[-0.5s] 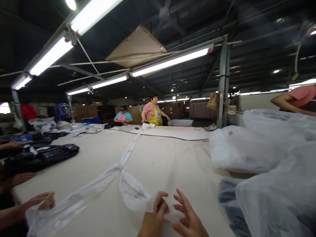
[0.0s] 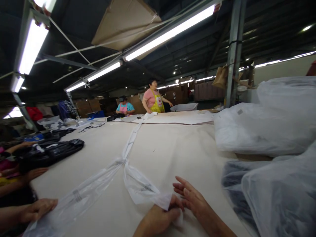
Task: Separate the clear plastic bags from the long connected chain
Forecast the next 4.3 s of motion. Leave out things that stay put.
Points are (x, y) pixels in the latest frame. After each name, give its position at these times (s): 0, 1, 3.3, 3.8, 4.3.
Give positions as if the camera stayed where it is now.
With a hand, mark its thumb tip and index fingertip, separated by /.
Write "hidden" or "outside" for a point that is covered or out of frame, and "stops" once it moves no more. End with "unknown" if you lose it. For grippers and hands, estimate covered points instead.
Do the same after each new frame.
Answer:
long chain of clear plastic bags: (138, 186) (144, 182) (158, 196) (139, 186) (113, 182)
left hand: (178, 213)/(183, 211) (167, 200)/(168, 200) (156, 187)/(153, 196) (120, 178)/(122, 179) (150, 180)/(150, 188)
right hand: (183, 191)/(176, 180) (194, 183)/(196, 182) unknown

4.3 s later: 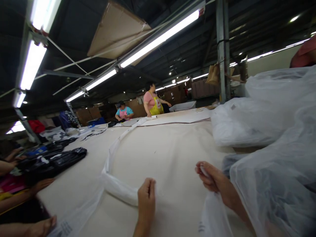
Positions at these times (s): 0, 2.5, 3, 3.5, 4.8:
long chain of clear plastic bags: (116, 186) (153, 198) (114, 197) (114, 191) (146, 188)
bunch of printed clear plastic bags: hidden (221, 230) (215, 225) (209, 220) (208, 217)
left hand: (151, 180)/(152, 188) (154, 183)/(155, 189) (130, 181)/(132, 182) (143, 178)/(144, 181) (144, 180)/(143, 189)

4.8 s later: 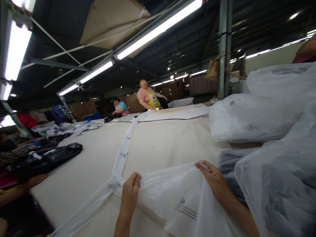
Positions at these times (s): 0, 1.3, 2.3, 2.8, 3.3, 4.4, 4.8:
long chain of clear plastic bags: (143, 184) (122, 177) (145, 180) (151, 187) (151, 183) (138, 181) (142, 181)
bunch of printed clear plastic bags: (205, 211) (216, 209) (201, 215) (218, 213) (214, 211) (214, 207) (216, 209)
left hand: (141, 176)/(140, 185) (146, 176)/(146, 171) (149, 184)/(149, 186) (155, 186)/(157, 189) (165, 196)/(165, 185) (135, 182)/(139, 175) (144, 175)/(140, 186)
right hand: (195, 165)/(196, 166) (196, 158)/(198, 168) (193, 163)/(193, 169) (205, 158)/(204, 162) (204, 155)/(203, 160) (203, 152)/(203, 157) unknown

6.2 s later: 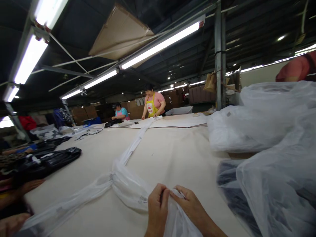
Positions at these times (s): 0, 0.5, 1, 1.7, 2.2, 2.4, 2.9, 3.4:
long chain of clear plastic bags: (131, 186) (127, 182) (137, 185) (140, 186) (120, 182) (117, 186) (126, 190) (128, 190)
bunch of printed clear plastic bags: (180, 223) (202, 217) (210, 215) (219, 222) (201, 221) (194, 221) (178, 220) (182, 219)
left hand: (167, 189)/(168, 197) (137, 187)/(142, 183) (153, 197)/(149, 199) (151, 187)/(150, 194) (120, 184)/(120, 185) (109, 188)/(110, 190) (161, 187)/(160, 192) (157, 188)/(161, 187)
right hand: (170, 191)/(171, 195) (187, 172)/(190, 181) (207, 162)/(210, 171) (203, 165)/(202, 170) unknown

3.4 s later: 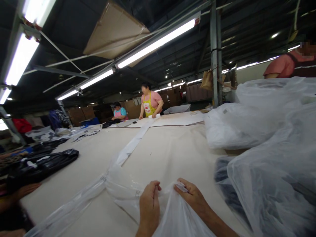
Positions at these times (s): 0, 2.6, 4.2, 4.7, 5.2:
long chain of clear plastic bags: (126, 191) (127, 178) (123, 188) (125, 197) (129, 185)
bunch of printed clear plastic bags: (180, 219) (204, 201) (197, 187) (208, 215) (205, 218)
left hand: (155, 188)/(160, 186) (160, 193)/(160, 200) (150, 193)/(148, 196) (147, 187)/(143, 196) (140, 185)/(139, 192)
right hand: (173, 186)/(179, 193) (183, 179)/(189, 192) (189, 172)/(189, 176) (200, 166)/(202, 170) (205, 164)/(206, 168)

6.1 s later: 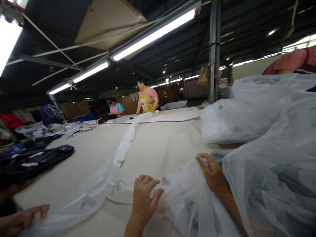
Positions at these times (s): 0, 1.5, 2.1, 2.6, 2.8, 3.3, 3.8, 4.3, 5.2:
long chain of clear plastic bags: (121, 184) (103, 180) (110, 189) (115, 197) (118, 194) (118, 180) (123, 178) stops
bunch of printed clear plastic bags: (197, 204) hidden hidden (171, 198) (173, 214) (179, 212) (191, 209) stops
left hand: (162, 188)/(162, 185) (120, 177)/(121, 177) unknown

